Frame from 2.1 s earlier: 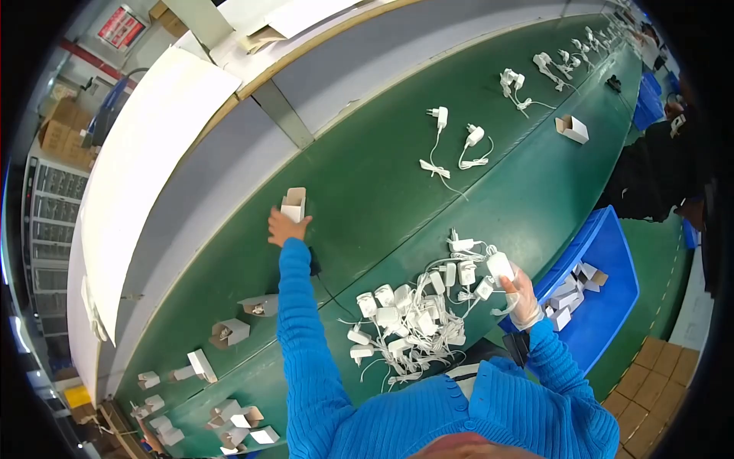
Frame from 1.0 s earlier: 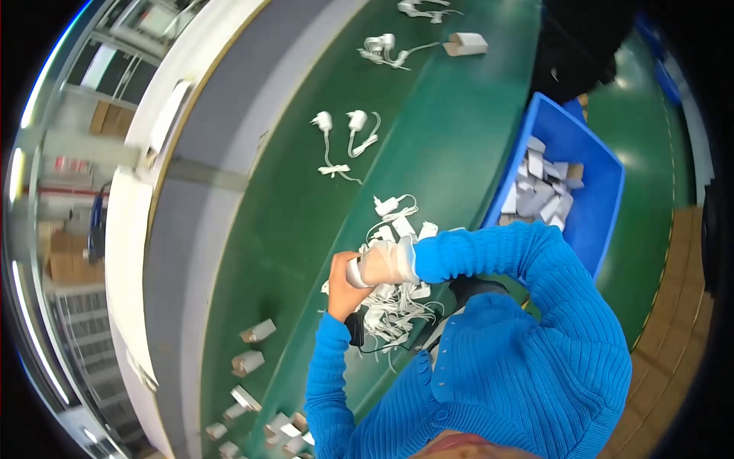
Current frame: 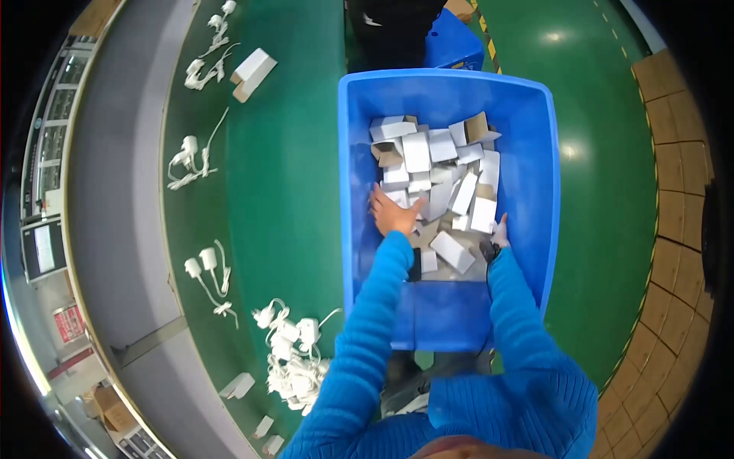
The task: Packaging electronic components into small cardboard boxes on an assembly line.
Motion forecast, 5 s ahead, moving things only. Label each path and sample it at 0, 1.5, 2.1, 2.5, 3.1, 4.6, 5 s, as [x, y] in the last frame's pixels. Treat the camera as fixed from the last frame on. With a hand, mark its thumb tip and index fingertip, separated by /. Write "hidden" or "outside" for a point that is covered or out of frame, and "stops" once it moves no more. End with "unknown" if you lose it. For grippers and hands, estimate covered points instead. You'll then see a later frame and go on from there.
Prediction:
small white cardboard box: hidden hidden [246, 303] [246, 303] [246, 303] [246, 303] [261, 299]
bunch of white cardboard boxes: [442, 195] [470, 145] hidden hidden hidden hidden hidden
white power adapter: [209, 258] [209, 258] [209, 258] [209, 258] [267, 300] [280, 354] [311, 347]
left hand: [425, 201]/[377, 186] [482, 170]/[396, 109] [249, 324]/[242, 317] [297, 430]/[290, 423] outside/[281, 458] [284, 328]/[275, 314] [266, 287]/[265, 275]
right hand: [501, 210]/[482, 219] [472, 149]/[458, 139] [296, 177]/[293, 178] [305, 180]/[307, 174] [253, 274]/[254, 261] [300, 343]/[294, 319] [330, 332]/[327, 306]

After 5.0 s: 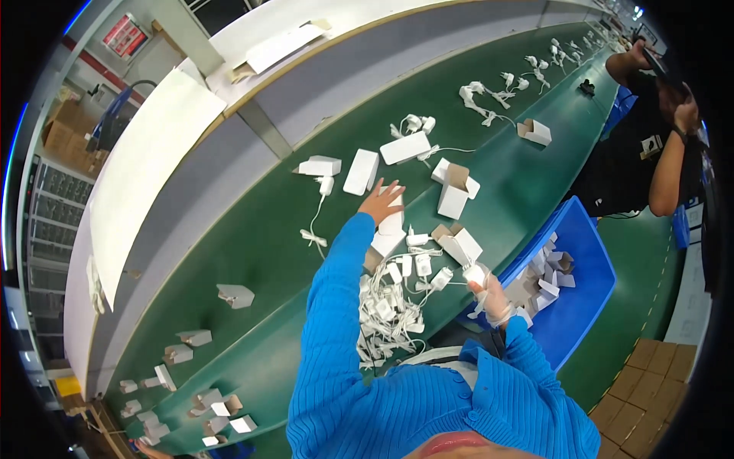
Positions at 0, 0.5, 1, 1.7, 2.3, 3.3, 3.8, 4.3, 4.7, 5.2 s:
small white cardboard box: [391, 210] [364, 219] [380, 271] [375, 289] [284, 293] [251, 318] stops
small white cardboard box: [361, 172] [361, 172] [361, 172] [361, 172] [361, 172] [361, 172] [361, 172] [361, 172] [361, 172] [326, 218]
white power adapter: [475, 275] [443, 236] [400, 258] hidden hidden hidden hidden hidden hidden hidden
white power adapter: [326, 185] [326, 185] [326, 185] [326, 185] hidden [401, 295] [391, 309] [299, 339] [360, 297] [441, 249]
left hand: [384, 207]/[407, 202] [374, 238]/[364, 205] [391, 288]/[379, 244] [393, 293]/[369, 260] [314, 287]/[285, 284] [360, 313]/[368, 299] [309, 348]/[330, 314] [223, 322]/[223, 297] [322, 272]/[341, 246] [333, 228]/[326, 199]
right hand: [469, 280]/[471, 265] [448, 250]/[446, 214] [404, 261]/[393, 249] [389, 278]/[381, 275] [331, 200]/[319, 187] [407, 282]/[398, 266] [398, 306]/[380, 281] [308, 346]/[270, 308] [356, 299]/[349, 267] [441, 256]/[434, 248]

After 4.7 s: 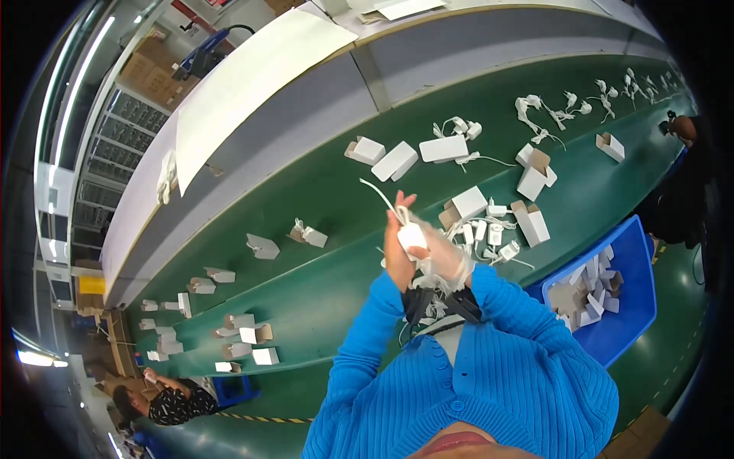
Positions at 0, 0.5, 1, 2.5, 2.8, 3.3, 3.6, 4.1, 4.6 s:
small white cardboard box: [395, 162] [395, 176] [374, 196] [371, 237] [363, 235] [314, 222] [286, 230] stops
small white cardboard box: [366, 150] [366, 150] [366, 150] [366, 150] [366, 150] [366, 150] [326, 178] [340, 211] [340, 211]
white power adapter: [412, 239] [498, 219] [467, 204] hidden [388, 234] [329, 225] hidden hidden hidden
white power adapter: hidden hidden hidden [424, 149] [424, 149] [424, 149] [424, 149] [407, 162] [441, 152]
left hand: [383, 211]/[405, 194] [401, 189]/[399, 160] [392, 218]/[364, 194] [399, 255]/[387, 210] [403, 255]/[385, 214] [357, 233]/[331, 218] [334, 254]/[301, 245] [344, 273]/[319, 260] [384, 257]/[380, 245]
right hand: [408, 245]/[408, 214] [496, 230]/[491, 222] [470, 218]/[469, 210] [408, 239]/[395, 219] [409, 229]/[396, 220] [391, 209]/[365, 188] [347, 195]/[350, 156] [405, 184]/[417, 158] [432, 162]/[436, 157]

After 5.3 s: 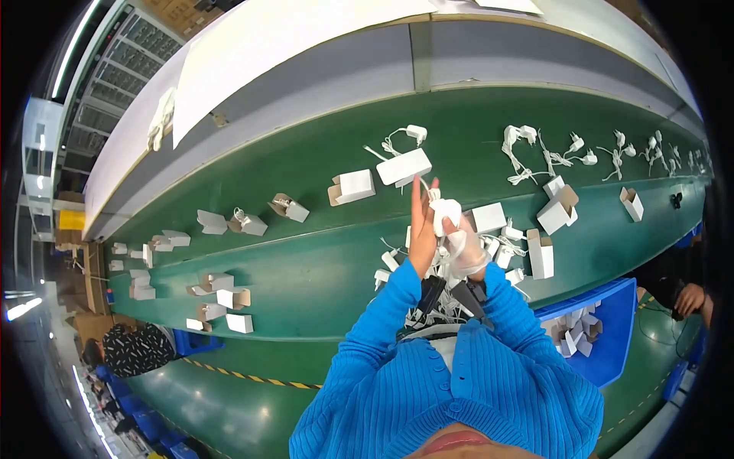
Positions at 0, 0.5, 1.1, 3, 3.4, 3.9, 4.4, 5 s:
small white cardboard box: [351, 187] [333, 188] [350, 192] [290, 214] stops
white power adapter: [447, 215] [467, 216] [439, 211] hidden hidden hidden hidden hidden
white power adapter: [416, 133] [416, 133] [416, 133] [448, 167] [466, 202] [464, 209] [446, 228] [410, 279]
left hand: [432, 202]/[412, 176] [347, 175]/[330, 193] [332, 207]/[337, 178] [453, 213]/[447, 204] [471, 242]/[468, 241] [439, 234]/[449, 233] [393, 217]/[409, 220] [427, 255]/[433, 237]
right hand: [444, 220]/[437, 204] [467, 226]/[471, 209] [445, 227]/[437, 201] [453, 167]/[438, 159] [478, 187]/[448, 178] [476, 205]/[444, 189] [461, 215]/[438, 214] [419, 290]/[408, 266]

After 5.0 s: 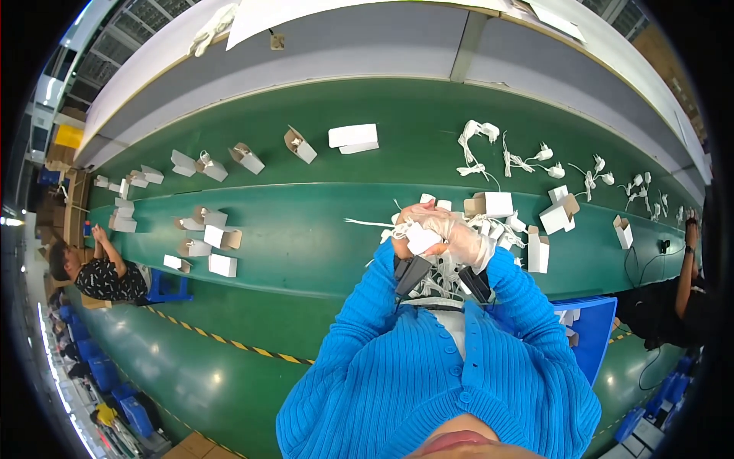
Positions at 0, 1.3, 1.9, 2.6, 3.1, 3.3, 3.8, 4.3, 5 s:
small white cardboard box: [353, 138] [436, 177] [471, 224] [383, 150] [398, 122] stops
white power adapter: [422, 238] [508, 202] [482, 233] hidden hidden hidden hidden hidden hidden
white power adapter: [490, 131] [490, 131] [490, 131] [490, 131] [464, 146] [473, 139] [577, 182] [582, 224] [580, 226]
left hand: [435, 227]/[443, 212] [415, 218]/[425, 180] [450, 262]/[456, 223] [380, 192]/[364, 166] [340, 212]/[316, 192] [349, 216]/[330, 192] [455, 170]/[480, 184] [483, 190]/[488, 199] [499, 243]/[503, 236]
right hand: [422, 258]/[416, 231] [506, 229]/[485, 210] [467, 252]/[453, 236] [437, 161]/[441, 159] [447, 167]/[454, 172] [447, 159]/[458, 164] [508, 213]/[491, 196] [522, 247]/[520, 230] [522, 246]/[510, 232]

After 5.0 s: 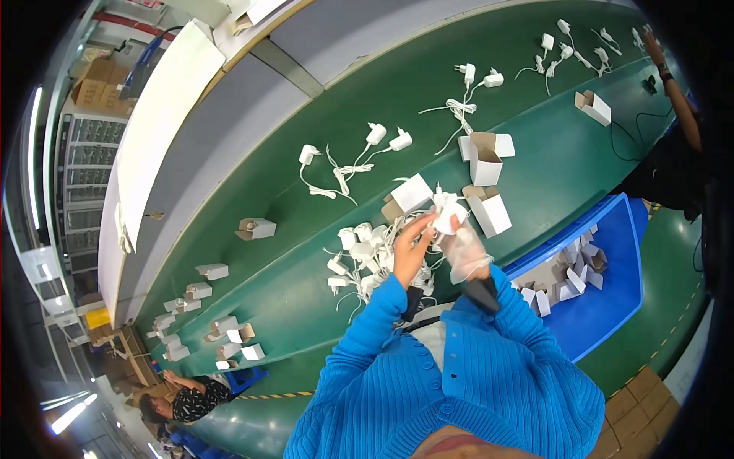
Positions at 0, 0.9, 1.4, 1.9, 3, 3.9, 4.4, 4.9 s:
small white cardboard box: [407, 197] [403, 173] [398, 206] [340, 226] [249, 235] stops
small white cardboard box: [487, 211] [487, 211] [487, 211] hidden hidden [477, 194] [417, 243] [368, 247]
white power adapter: [448, 215] [496, 223] [416, 224] hidden hidden hidden hidden hidden
left hand: [429, 229]/[430, 218] [388, 192]/[388, 159] [399, 214]/[399, 185] [360, 229]/[343, 202] [318, 219]/[307, 205] [399, 241]/[393, 227] [431, 256]/[430, 242] [355, 251]/[342, 248]
right hand: [453, 218]/[439, 206] [490, 233]/[488, 213] [433, 214]/[416, 194] [376, 211]/[360, 208] [442, 197]/[418, 192] [481, 215]/[498, 195] [422, 268]/[428, 231] [416, 225]/[431, 224]

